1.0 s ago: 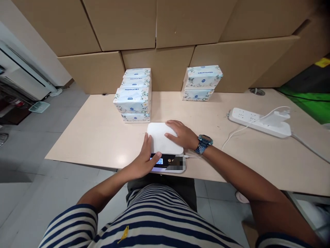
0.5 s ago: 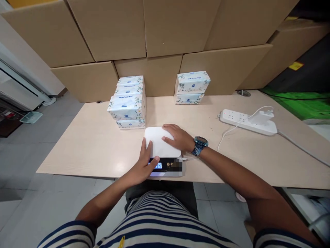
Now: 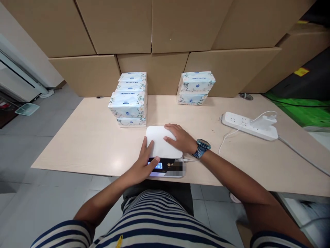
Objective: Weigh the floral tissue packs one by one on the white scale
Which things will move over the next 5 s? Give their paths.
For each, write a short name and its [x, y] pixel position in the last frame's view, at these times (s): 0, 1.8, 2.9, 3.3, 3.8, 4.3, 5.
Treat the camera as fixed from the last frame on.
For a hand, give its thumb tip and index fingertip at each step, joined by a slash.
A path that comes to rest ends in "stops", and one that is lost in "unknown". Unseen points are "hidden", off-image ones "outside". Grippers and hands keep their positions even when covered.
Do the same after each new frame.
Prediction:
floral tissue pack: [196, 82] [171, 130] stops
left hand: [160, 156]/[152, 141] [141, 139]/[155, 127] [138, 136]/[144, 120] unknown
right hand: [163, 138]/[161, 128] [201, 140]/[186, 128] [210, 127]/[204, 111] [231, 137]/[216, 111] [232, 134]/[216, 112] [228, 134]/[213, 113] [214, 129]/[208, 113]

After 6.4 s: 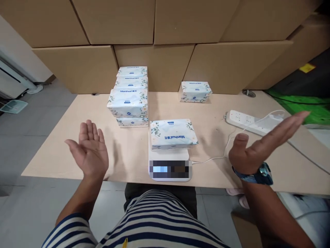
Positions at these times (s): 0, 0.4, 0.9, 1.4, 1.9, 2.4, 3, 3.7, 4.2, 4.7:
floral tissue pack: [173, 134] [173, 134] [171, 135] [116, 143] [128, 135] [130, 132] [130, 131] [133, 132] stops
floral tissue pack: [195, 92] [195, 92] [195, 92] [195, 92] [195, 92] [195, 92] [195, 92] [195, 92] [195, 92] [212, 76]
left hand: [65, 134]/[90, 117] [111, 143]/[129, 127] unknown
right hand: [231, 139]/[290, 116] [234, 126]/[231, 115] [206, 147]/[191, 126] [127, 166]/[129, 133] [143, 150]/[136, 134] [144, 149]/[139, 133] [145, 142]/[139, 128] [165, 133]/[169, 110] [219, 83]/[220, 85] unknown

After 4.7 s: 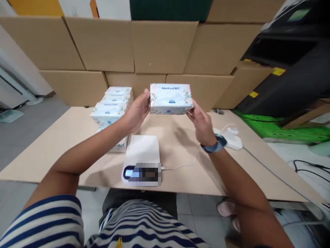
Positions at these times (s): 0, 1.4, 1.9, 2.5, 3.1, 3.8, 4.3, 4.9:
floral tissue pack: [171, 99] [153, 148] [152, 148] [152, 148] stops
left hand: [151, 88]/[163, 94] [124, 167]/[125, 153] [127, 169]/[127, 153] [128, 170]/[126, 153] stops

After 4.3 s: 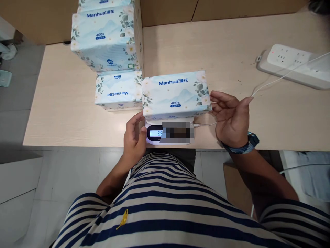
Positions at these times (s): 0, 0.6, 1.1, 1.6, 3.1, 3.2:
floral tissue pack: [176, 94] [176, 95] [176, 95] [175, 94] [102, 80] [103, 79]
left hand: [145, 129]/[141, 113] [145, 129]/[141, 113] [145, 129]/[141, 113] [142, 129]/[137, 113] [48, 112]/[53, 82] [49, 111]/[55, 82]
right hand: [257, 91]/[211, 95] [254, 94]/[210, 94] [255, 94]/[211, 94] [249, 98]/[219, 89] [129, 118]/[133, 70] [131, 118]/[135, 71]

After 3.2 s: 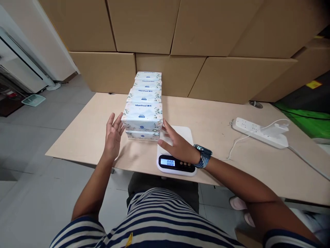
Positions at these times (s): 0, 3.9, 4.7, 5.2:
right hand: [157, 142]/[162, 116] [164, 100]/[165, 98] [236, 117]/[213, 127] [224, 128]/[261, 108]

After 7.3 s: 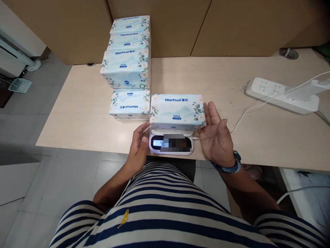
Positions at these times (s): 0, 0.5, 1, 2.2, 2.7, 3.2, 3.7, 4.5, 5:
left hand: [145, 136]/[147, 124] [147, 132]/[148, 123] [144, 130]/[146, 122] [147, 131]/[142, 118] [146, 129]/[144, 118] [144, 129]/[142, 119] stops
right hand: [224, 120]/[207, 102] [223, 115]/[204, 99] [217, 115]/[199, 100] [215, 117]/[199, 104] [215, 116]/[198, 102] [213, 117]/[198, 102] [210, 132]/[220, 107] [212, 129]/[215, 108] [210, 129]/[214, 107]

